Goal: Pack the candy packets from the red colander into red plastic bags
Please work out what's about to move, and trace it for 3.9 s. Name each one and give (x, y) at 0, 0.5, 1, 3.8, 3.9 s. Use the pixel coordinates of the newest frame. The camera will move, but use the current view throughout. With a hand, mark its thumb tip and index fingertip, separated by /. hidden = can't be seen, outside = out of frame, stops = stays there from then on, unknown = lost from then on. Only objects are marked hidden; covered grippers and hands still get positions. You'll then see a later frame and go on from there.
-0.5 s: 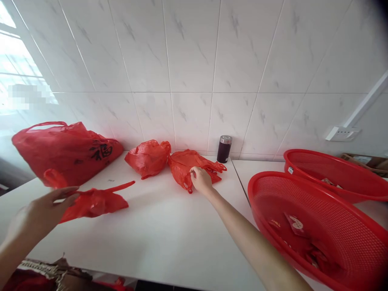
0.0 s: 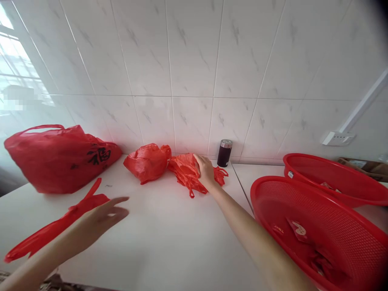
red plastic bag: (191, 171) (198, 199) (200, 228) (209, 243) (209, 243)
bunch of red candy packets: (308, 245) (308, 245) (308, 245) (295, 231) (295, 230)
left hand: (127, 209)/(128, 201) (173, 193)/(172, 198) unknown
right hand: (197, 164)/(192, 155) (224, 196)/(209, 190) (221, 201)/(205, 188) (294, 217)/(293, 214) (294, 216)/(292, 214)

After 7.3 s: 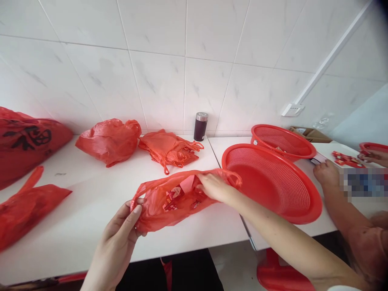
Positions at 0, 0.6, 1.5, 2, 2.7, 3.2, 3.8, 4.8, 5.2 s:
red plastic bag: (176, 202) (168, 204) (154, 204) (148, 219) (166, 213) (149, 221) (159, 206) (163, 201) (164, 205)
bunch of red candy packets: (183, 195) (168, 195) hidden hidden hidden hidden hidden hidden hidden
left hand: (143, 206)/(145, 204) (131, 196)/(137, 196) (127, 156)/(136, 141) (157, 159)/(157, 175) (146, 182)/(157, 177) (125, 214)/(130, 215) (139, 192)/(143, 195) (144, 192)/(146, 195) (136, 197)/(138, 209)
right hand: (198, 186)/(194, 179) (208, 166)/(208, 160) (191, 143)/(186, 139) (158, 169)/(157, 163) (158, 177)/(150, 178) (190, 174)/(195, 182) (171, 180)/(170, 182) (177, 176)/(177, 180) (196, 167)/(193, 173)

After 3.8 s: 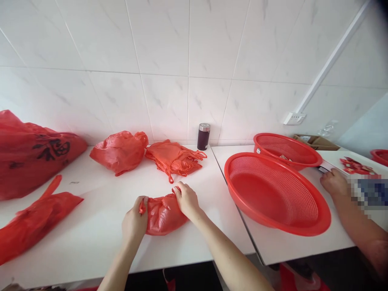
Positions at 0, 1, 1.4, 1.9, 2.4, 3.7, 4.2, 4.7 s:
red plastic bag: (164, 214) (167, 209) (169, 212) (180, 206) (138, 207) outside outside outside
left hand: (145, 200)/(149, 204) (150, 200)/(152, 203) (142, 205)/(144, 217) (170, 197)/(172, 193) (144, 186)/(140, 187) outside (2, 214)/outside outside
right hand: (176, 189)/(175, 190) (182, 185)/(181, 188) (199, 175)/(197, 182) (198, 173)/(193, 178) (194, 178)/(195, 179) (186, 183)/(187, 184) stops

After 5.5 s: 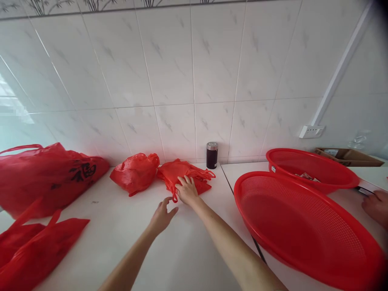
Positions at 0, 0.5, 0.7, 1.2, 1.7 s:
red plastic bag: (181, 174) (175, 175) (182, 169) (193, 203) (165, 269)
left hand: (175, 205)/(171, 198) (174, 185)/(166, 176) (188, 202)/(183, 187) (177, 227)/(168, 213) (142, 242)/(145, 247)
right hand: (178, 189)/(175, 188) (179, 184)/(173, 179) (189, 174)/(183, 168) (186, 216)/(182, 219) (197, 227)/(188, 230)

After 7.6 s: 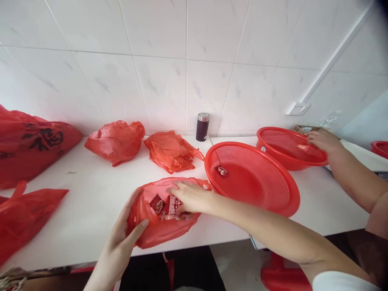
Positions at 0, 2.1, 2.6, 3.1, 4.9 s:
red plastic bag: (167, 214) (162, 215) (154, 223) (135, 240) (144, 202)
small red wrapped candy: (222, 171) (180, 187) hidden hidden hidden
left hand: (148, 214)/(139, 190) (131, 232)/(126, 224) unknown
right hand: (177, 216)/(166, 196) (181, 190)/(179, 190) (198, 224)/(197, 219) (186, 195)/(171, 205) (163, 163)/(158, 160)

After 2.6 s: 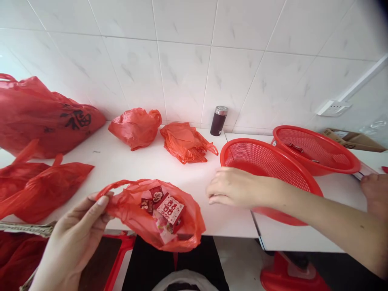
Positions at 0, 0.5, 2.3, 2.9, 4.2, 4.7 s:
red plastic bag: (171, 204) (161, 214) (169, 182) (175, 190) (169, 192) (181, 186)
right hand: (211, 213)/(210, 209) (209, 182)/(195, 189) (189, 147)/(182, 145) (188, 164)/(189, 157) (190, 167)/(185, 166) (191, 164)/(188, 166)

